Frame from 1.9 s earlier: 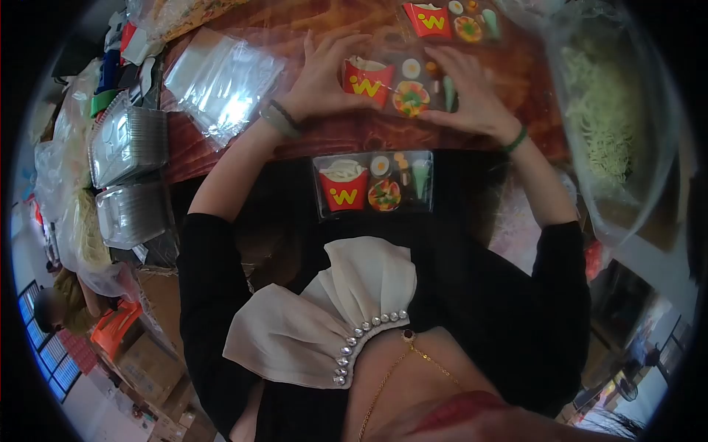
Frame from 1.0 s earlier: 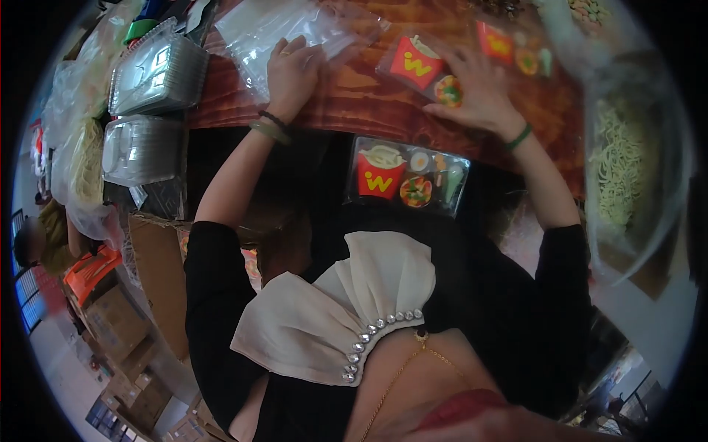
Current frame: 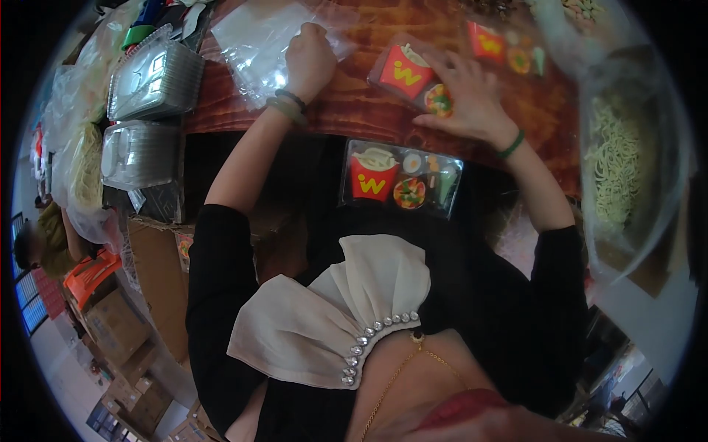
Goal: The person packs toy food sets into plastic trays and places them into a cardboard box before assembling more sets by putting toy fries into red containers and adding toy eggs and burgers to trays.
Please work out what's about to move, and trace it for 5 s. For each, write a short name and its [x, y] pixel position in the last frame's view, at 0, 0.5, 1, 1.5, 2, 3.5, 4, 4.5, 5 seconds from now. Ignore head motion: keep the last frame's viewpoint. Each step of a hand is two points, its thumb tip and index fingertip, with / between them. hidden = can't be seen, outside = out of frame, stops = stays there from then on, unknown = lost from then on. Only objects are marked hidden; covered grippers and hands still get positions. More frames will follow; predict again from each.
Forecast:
toy food set in clear tray: [424, 85] [417, 85] [390, 66] [382, 62] [385, 62] [440, 198] [399, 169] [395, 161] [398, 154]
clear plastic bag: [277, 50] [279, 50] [277, 51] [275, 50] [292, 53] [439, 177] [397, 159] [394, 152] [398, 145]
left hand: [334, 35]/[324, 33] [330, 43]/[319, 34] [322, 46]/[317, 41] [331, 49]/[320, 41] [357, 60]/[353, 51] [364, 80]/[382, 67] [359, 82]/[371, 75] [355, 88]/[367, 84] [362, 73]/[371, 67]
right hand: [423, 118]/[432, 59] [423, 109]/[419, 55] [405, 89]/[380, 41] [403, 85]/[368, 39] [397, 84]/[377, 28] [438, 97]/[456, 89] [362, 81]/[353, 71] [425, 18]/[423, 14] [401, 27]/[396, 27]

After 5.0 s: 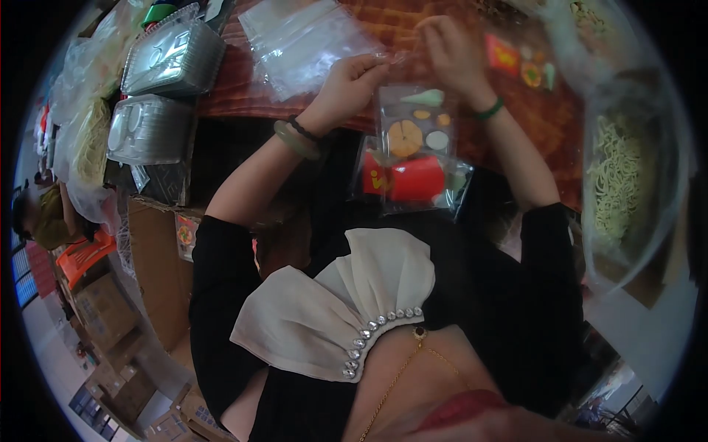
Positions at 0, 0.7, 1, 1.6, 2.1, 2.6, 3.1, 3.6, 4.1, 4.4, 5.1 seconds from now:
toy food set in clear tray: [416, 149] [414, 160] [416, 162] [414, 162] [415, 162] [398, 124] [393, 168] [373, 172] stops
clear plastic bag: [416, 141] [414, 160] [416, 162] [414, 162] [415, 162] [398, 124] [393, 168] [373, 172] stops
clear plastic tray lid: hidden hidden hidden hidden hidden [167, 51] [167, 51] [155, 61] [156, 62] [153, 62] [149, 59]
left hand: [385, 71]/[392, 66] [364, 122]/[365, 132] [374, 118]/[389, 70] [377, 131]/[390, 123] [405, 140]/[410, 101] [405, 211]/[430, 183] [359, 163]/[370, 132] [199, 92]/[186, 78] [151, 93]/[140, 84] [147, 96]/[136, 86] [157, 86]/[157, 76]
right hand: [425, 31]/[421, 31] [471, 112]/[470, 113] [480, 121]/[477, 124] [475, 133]/[472, 134] [486, 125]/[484, 117] [435, 167]/[428, 145] [166, 54]/[169, 41] [158, 78]/[174, 60] [163, 67]/[173, 63] [162, 73]/[172, 66] [161, 64]/[164, 59]

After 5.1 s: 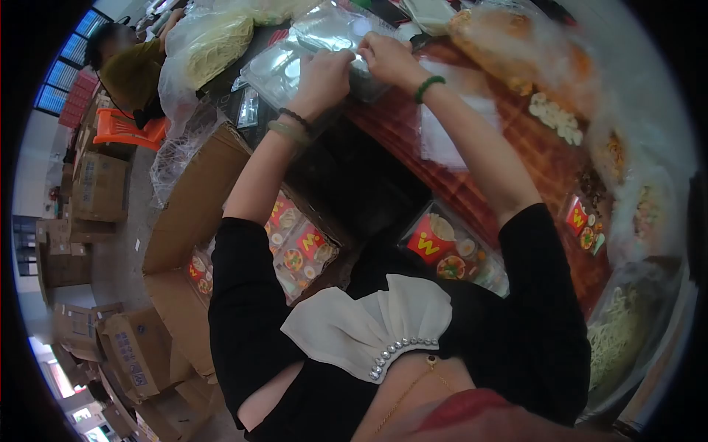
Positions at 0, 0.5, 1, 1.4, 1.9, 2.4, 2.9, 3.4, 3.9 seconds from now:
toy food set in clear tray: [585, 225] [585, 225] [585, 225] [587, 229] [581, 230] [575, 225] [569, 221] [547, 199] [542, 190]
clear plastic bag: hidden hidden hidden hidden hidden hidden [494, 145] [480, 130] [482, 132]
clear plastic tray lid: [341, 33] [499, 54] [575, 212] [580, 221] [575, 225] [569, 221] [564, 218] [541, 196] [537, 188]
left hand: [348, 66]/[352, 58] [416, 25]/outside [585, 198]/[586, 203] [583, 214]/[579, 213] [539, 315]/[548, 319] [550, 293]/[566, 285] [550, 261]/[568, 252] [472, 146]/[470, 140] [490, 149]/[481, 133]
right hand: [361, 51]/[362, 49] [552, 85]/[552, 71] [594, 230]/[605, 213] [587, 237]/[603, 214] [571, 242]/[589, 213] unknown

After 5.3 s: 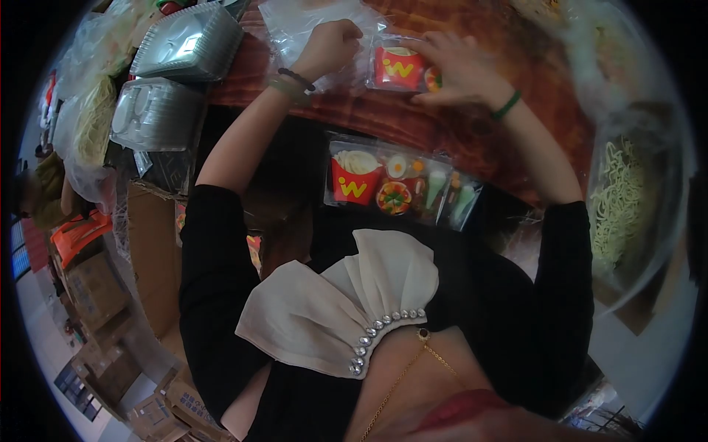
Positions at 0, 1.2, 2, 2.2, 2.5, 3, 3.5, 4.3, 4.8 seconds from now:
toy food set in clear tray: [416, 66] [401, 54] [430, 145] [443, 202] [411, 143] [413, 173] [406, 177] [410, 173] [406, 180]
clear plastic bag: [326, 44] [348, 39] [493, 181] [416, 272] [399, 153] [409, 181] [399, 177] [407, 179] [402, 192]
clear plastic tray lid: [416, 66] [401, 54] hidden hidden hidden hidden hidden hidden hidden
left hand: [356, 41]/[357, 33] [406, 74]/[403, 68] [518, 126]/[532, 125] [460, 113]/[486, 90] [351, 76]/[379, 62] [376, 86]/[393, 79] [383, 89]/[394, 85] [384, 116]/[389, 110] [340, 109]/[354, 83]
right hand: [421, 94]/[409, 41] [406, 80]/[417, 30] [509, 96]/[515, 78] [522, 114]/[517, 109] [481, 42]/[468, 51] [469, 62]/[465, 67] [388, 90]/[383, 78] [473, 103]/[463, 86] [468, 139]/[464, 144]

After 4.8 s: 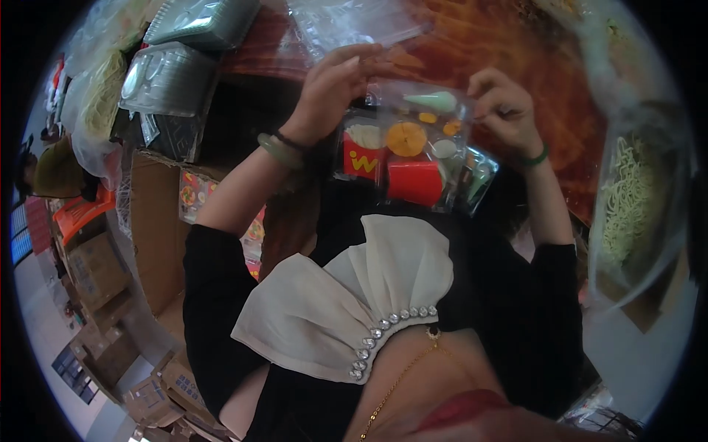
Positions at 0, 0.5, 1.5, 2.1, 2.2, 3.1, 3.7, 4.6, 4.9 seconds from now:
toy food set in clear tray: [421, 147] [468, 132] [428, 183] [380, 183] [384, 179] [336, 190] [152, 328] [206, 274] [214, 271]
bagged toy food set: [479, 180] [479, 180] [435, 203] hidden hidden [383, 190] [198, 235] hidden hidden
clear plastic bag: [421, 147] [468, 132] [428, 183] [380, 183] [384, 179] [336, 190] [152, 328] [206, 274] [214, 271]
left hand: [359, 70]/[373, 49] [416, 155]/[427, 103] [405, 196]/[376, 134] [399, 200]/[340, 147] [403, 201]/[344, 149] [291, 168]/[267, 117] [171, 228]/[167, 202] [217, 261]/[210, 247] [227, 269]/[211, 249]
right hand: [484, 112]/[481, 116] [548, 106]/[516, 139] [516, 185]/[516, 173] [515, 184]/[514, 180] [513, 181]/[520, 159] [373, 144]/[355, 108] [189, 120]/[177, 136] [181, 206]/[171, 183] [183, 168]/[168, 154]

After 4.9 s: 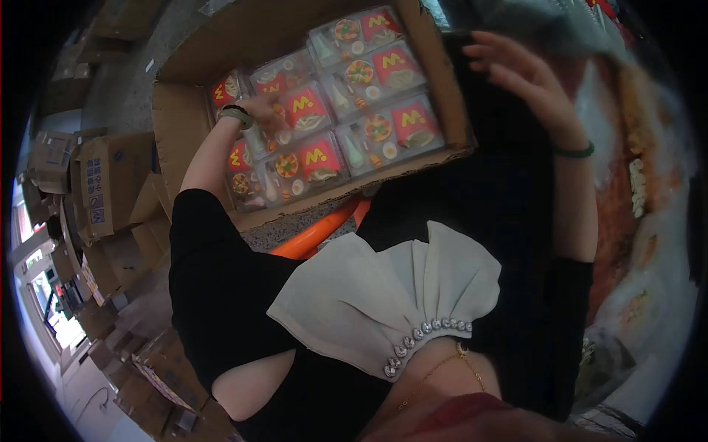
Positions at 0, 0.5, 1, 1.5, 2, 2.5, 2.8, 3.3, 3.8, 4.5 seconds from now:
toy food set in clear tray: [288, 116] [301, 85] [301, 85] [301, 85] [301, 85] [301, 85] [301, 85] hidden hidden hidden
clear plastic bag: [288, 116] [301, 85] [301, 85] [301, 85] [301, 85] [301, 85] [301, 85] hidden hidden hidden
small stack of clear plastic trays: hidden outside outside outside outside hidden [664, 138] [623, 141] [651, 170] [632, 266]
clear plastic tray: hidden hidden hidden hidden hidden hidden hidden [623, 217] [627, 197] hidden
left hand: [287, 125]/[284, 93] [380, 12]/outside outside outside outside unknown
right hand: [496, 76]/[477, 37] [528, 3]/outside outside outside outside [632, 59]/[626, 52] [642, 171]/[639, 163] [635, 236]/[628, 233] [631, 206]/[635, 200] [625, 292]/[625, 287]

